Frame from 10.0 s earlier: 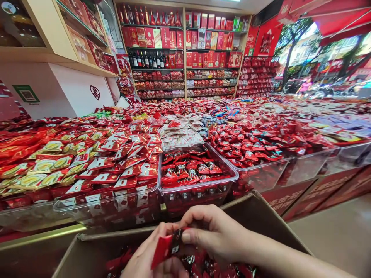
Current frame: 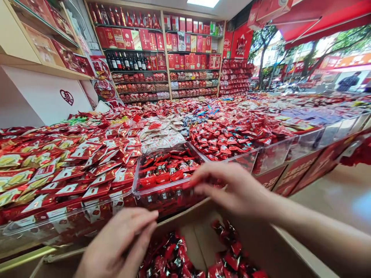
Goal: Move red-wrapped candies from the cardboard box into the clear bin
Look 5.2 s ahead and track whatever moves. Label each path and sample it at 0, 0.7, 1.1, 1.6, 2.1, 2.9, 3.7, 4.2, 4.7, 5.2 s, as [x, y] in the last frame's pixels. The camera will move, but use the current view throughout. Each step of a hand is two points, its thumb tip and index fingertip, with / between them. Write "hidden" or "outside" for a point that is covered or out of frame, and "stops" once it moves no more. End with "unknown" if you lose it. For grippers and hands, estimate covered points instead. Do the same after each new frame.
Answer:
red-and-black wrapped candy: hidden hidden hidden hidden hidden hidden hidden [180, 255] [174, 243] [168, 246]
right hand: [198, 191]/[189, 190] [193, 166]/[190, 167] [191, 172]/[189, 169] [192, 165]/[190, 164] [191, 174]/[189, 173] [190, 182]/[190, 183] unknown

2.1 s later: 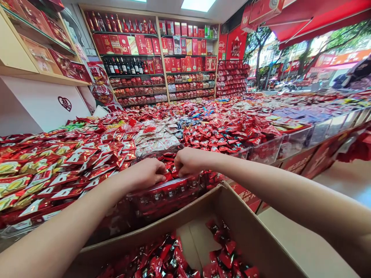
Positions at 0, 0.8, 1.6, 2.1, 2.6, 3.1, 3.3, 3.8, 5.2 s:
red-and-black wrapped candy: hidden hidden hidden [170, 253] [163, 241] [158, 245] [160, 247] [164, 245] hidden
left hand: [167, 178]/[165, 181] [166, 172]/[168, 172] [168, 277]/outside [162, 272]/[168, 238] [160, 237]/[162, 246] [157, 244]/[156, 225] [163, 241]/[153, 213] [164, 236]/[152, 207] [177, 171]/[176, 170]
right hand: [182, 176]/[180, 174] [178, 183]/[178, 184] unknown

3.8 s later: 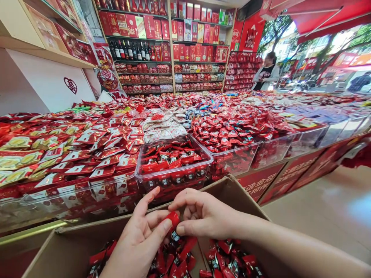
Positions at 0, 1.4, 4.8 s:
left hand: [174, 217]/[160, 190] [185, 159]/[183, 158] unknown
right hand: [179, 237]/[172, 214] [200, 155]/[198, 154] [175, 141]/[174, 142]

